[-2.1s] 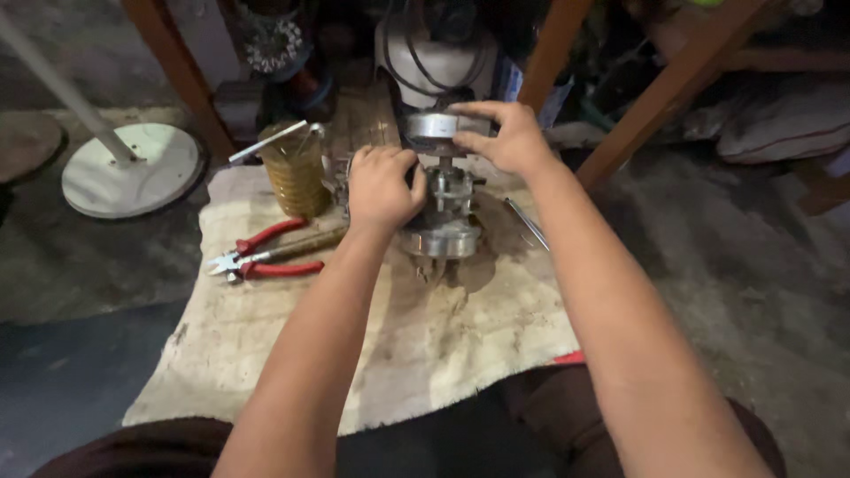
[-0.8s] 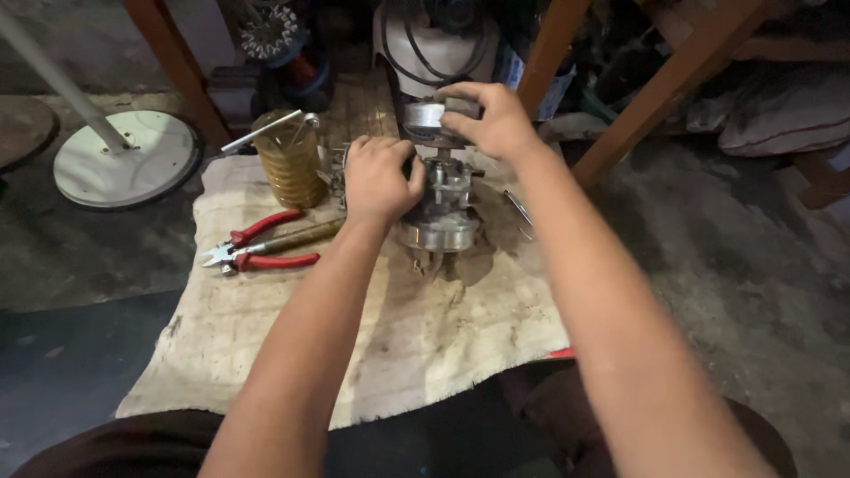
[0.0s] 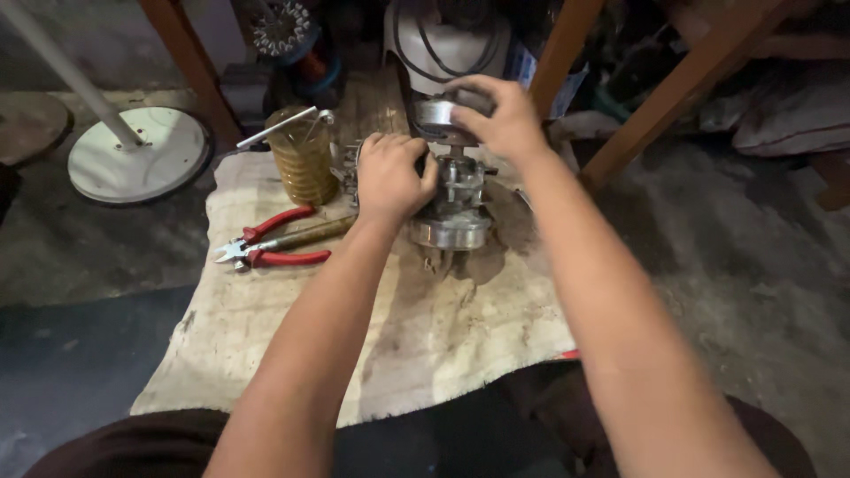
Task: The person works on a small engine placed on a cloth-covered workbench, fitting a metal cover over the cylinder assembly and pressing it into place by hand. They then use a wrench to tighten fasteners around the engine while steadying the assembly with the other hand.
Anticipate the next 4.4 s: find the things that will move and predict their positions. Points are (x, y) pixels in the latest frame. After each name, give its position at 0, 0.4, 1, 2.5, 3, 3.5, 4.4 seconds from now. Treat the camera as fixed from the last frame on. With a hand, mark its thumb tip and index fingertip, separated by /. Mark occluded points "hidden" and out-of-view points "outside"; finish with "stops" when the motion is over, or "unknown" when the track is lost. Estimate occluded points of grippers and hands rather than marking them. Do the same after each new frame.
gray piece of sandpaper: (471, 104) (529, 137) (469, 95) (466, 104) (467, 104) (448, 101) (455, 102)
left hand: (431, 157)/(422, 156) (431, 157)/(422, 157) (438, 130)/(404, 120) (435, 134)/(415, 124) stops
right hand: (452, 115)/(448, 89) (518, 132)/(523, 124) (443, 87)/(473, 92) (448, 106)/(468, 97) (445, 114)/(465, 95) (433, 113)/(466, 86) (441, 110)/(471, 92)

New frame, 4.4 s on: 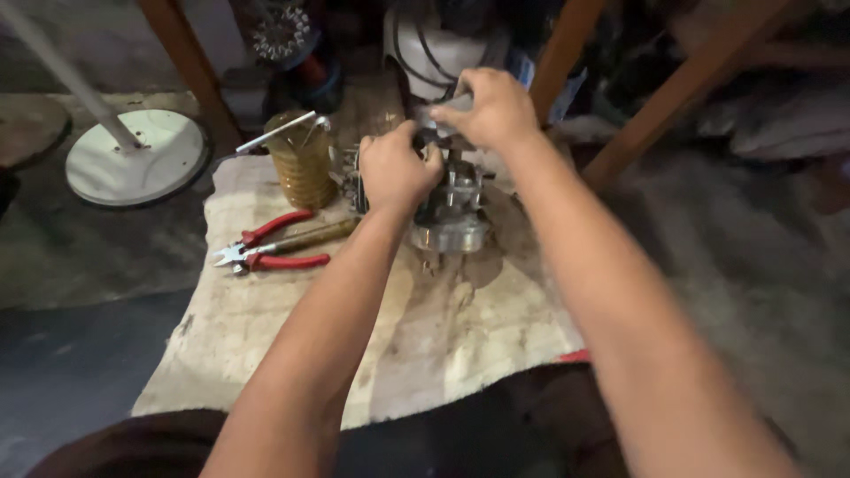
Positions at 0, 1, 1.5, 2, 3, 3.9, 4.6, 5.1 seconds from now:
gray piece of sandpaper: (454, 106) (459, 111) (501, 110) (476, 116) (466, 134) (492, 129) (461, 118) (454, 113)
left hand: (434, 145)/(419, 133) (433, 146)/(416, 135) (431, 147)/(418, 145) (437, 132)/(418, 138) (444, 156)/(427, 136) (447, 154)/(425, 151) (442, 155)/(425, 152) (444, 153)/(428, 143)
right hand: (440, 114)/(470, 97) (441, 115)/(467, 99) (494, 98)/(500, 102) (459, 114)/(464, 102) (460, 129)/(462, 119) (481, 141)/(475, 113) (455, 120)/(457, 108) (454, 120)/(449, 112)

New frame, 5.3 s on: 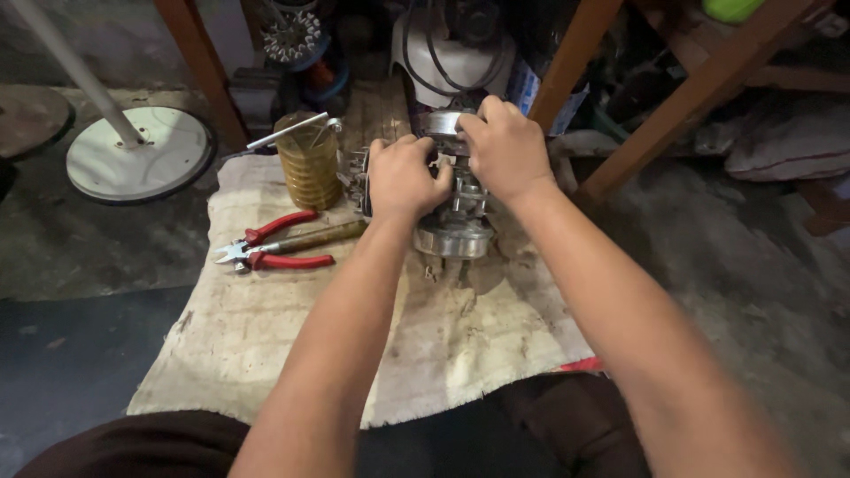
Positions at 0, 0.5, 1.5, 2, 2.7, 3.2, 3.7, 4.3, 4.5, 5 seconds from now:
gray piece of sandpaper: (466, 127) (467, 126) (470, 124) (469, 107) (466, 125) (464, 123) (465, 125) (465, 124) (461, 109) (459, 112)
right hand: (463, 135)/(461, 126) (455, 129)/(457, 125) (463, 123)/(463, 112) (464, 103)/(465, 100) (458, 124)/(456, 111) (454, 126)/(454, 116) (454, 127)/(455, 116) (455, 127)/(454, 116) (449, 115)/(456, 108) (446, 116)/(452, 111)

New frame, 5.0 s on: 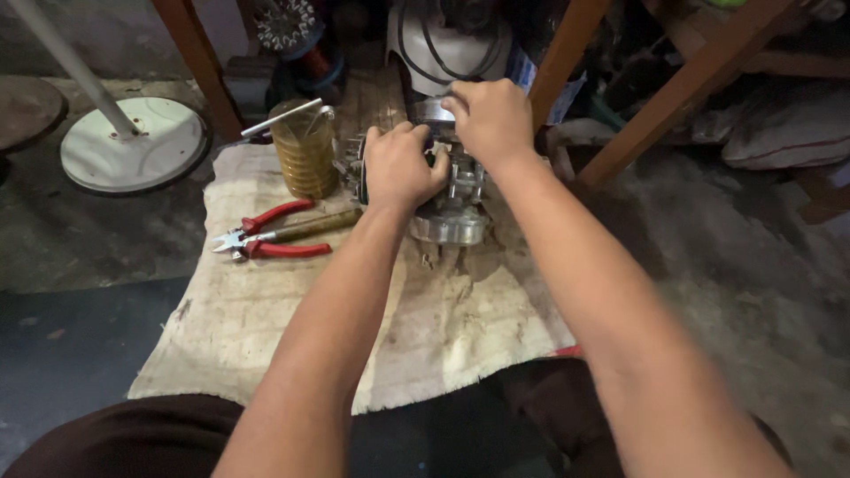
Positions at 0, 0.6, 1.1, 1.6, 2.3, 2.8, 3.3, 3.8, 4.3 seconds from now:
gray piece of sandpaper: (456, 100) (456, 98) (460, 101) (493, 108) (481, 102) (475, 106) (453, 96) (562, 117) (489, 110)
left hand: (443, 153)/(425, 147) (448, 161)/(433, 146) (433, 232)/(433, 140) (466, 116)/(430, 128) (429, 116)/(425, 127) (430, 123)/(427, 129) (431, 125)/(425, 128) (457, 116)/(420, 128) (427, 114)/(418, 128)
right hand: (442, 104)/(448, 99) (442, 100)/(448, 91) (447, 104)/(451, 92) (479, 105)/(477, 98) (463, 118)/(472, 99) (450, 123)/(467, 103) (441, 117)/(466, 100) (540, 117)/(544, 102) (474, 109)/(480, 98)

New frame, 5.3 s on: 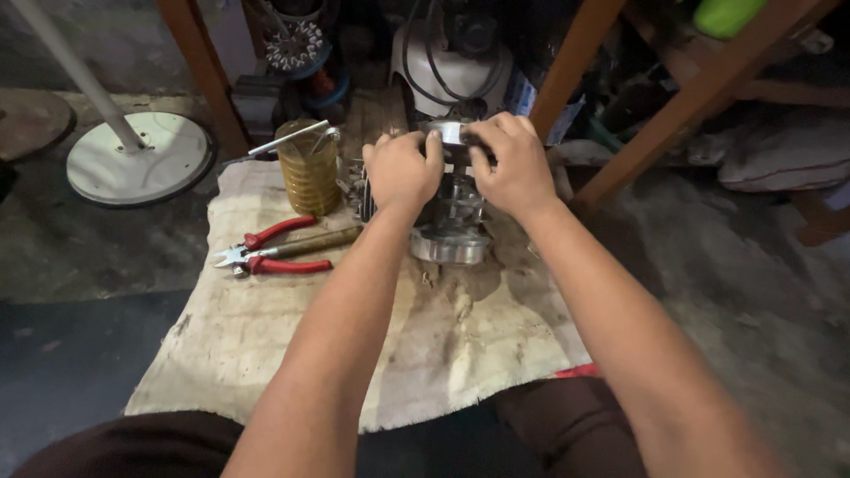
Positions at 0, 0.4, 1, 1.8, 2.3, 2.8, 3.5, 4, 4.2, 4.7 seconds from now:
small metal engine: (448, 200) (441, 200) (441, 200) (439, 203) (440, 203) (440, 204) (437, 206) (430, 212) (427, 213) (423, 220)
gray piece of sandpaper: (475, 141) (439, 147) (463, 147) (460, 144) (458, 140) (457, 137) (444, 137) (426, 149) (428, 151) (427, 160)
left hand: (437, 132)/(427, 149) (438, 143)/(438, 110) (459, 146)/(466, 116) (462, 143)/(464, 118) (456, 140)/(448, 122) (452, 140)/(443, 121) (432, 142)/(418, 114) (419, 149)/(417, 121) (420, 154)/(412, 128) (420, 167)/(410, 147)
right hand: (473, 151)/(472, 130) (451, 151)/(446, 139) (473, 136)/(480, 121) (461, 138)/(472, 127) (463, 137)/(469, 126) (457, 136)/(463, 125) (437, 146)/(458, 126) (424, 153)/(444, 133) (430, 154)/(440, 133) (433, 165)/(441, 145)

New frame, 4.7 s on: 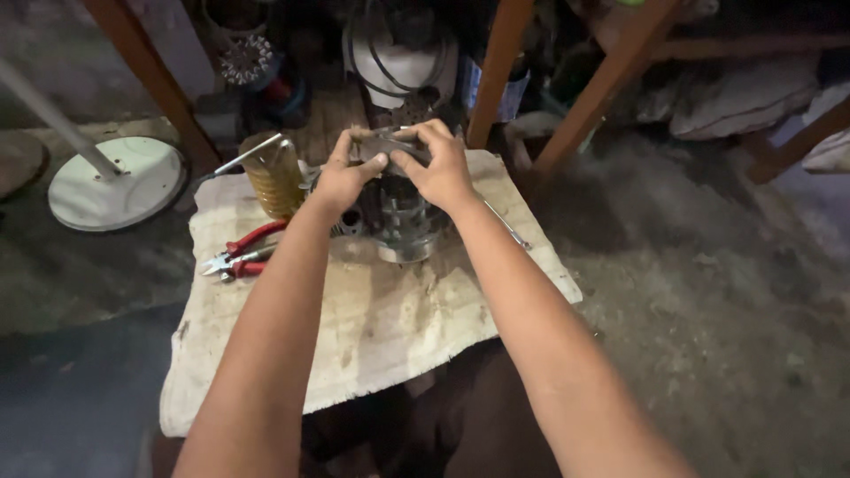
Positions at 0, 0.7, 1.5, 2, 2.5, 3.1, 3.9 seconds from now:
small metal engine: (394, 207) (399, 213) (403, 212) (414, 205) stops
gray piece of sandpaper: (390, 151) (397, 156) (408, 142) (432, 145) (436, 149) (433, 138) (420, 137)
left hand: (385, 158)/(374, 141) (400, 170)/(379, 150) (411, 198)/(371, 144) (425, 183)/(385, 151) (428, 174)/(388, 148) stops
right hand: (395, 155)/(400, 136) (412, 157)/(410, 143) (408, 140)/(400, 132) (430, 148)/(437, 143) (427, 158)/(429, 124) (417, 141)/(420, 122) (410, 146)/(427, 125)

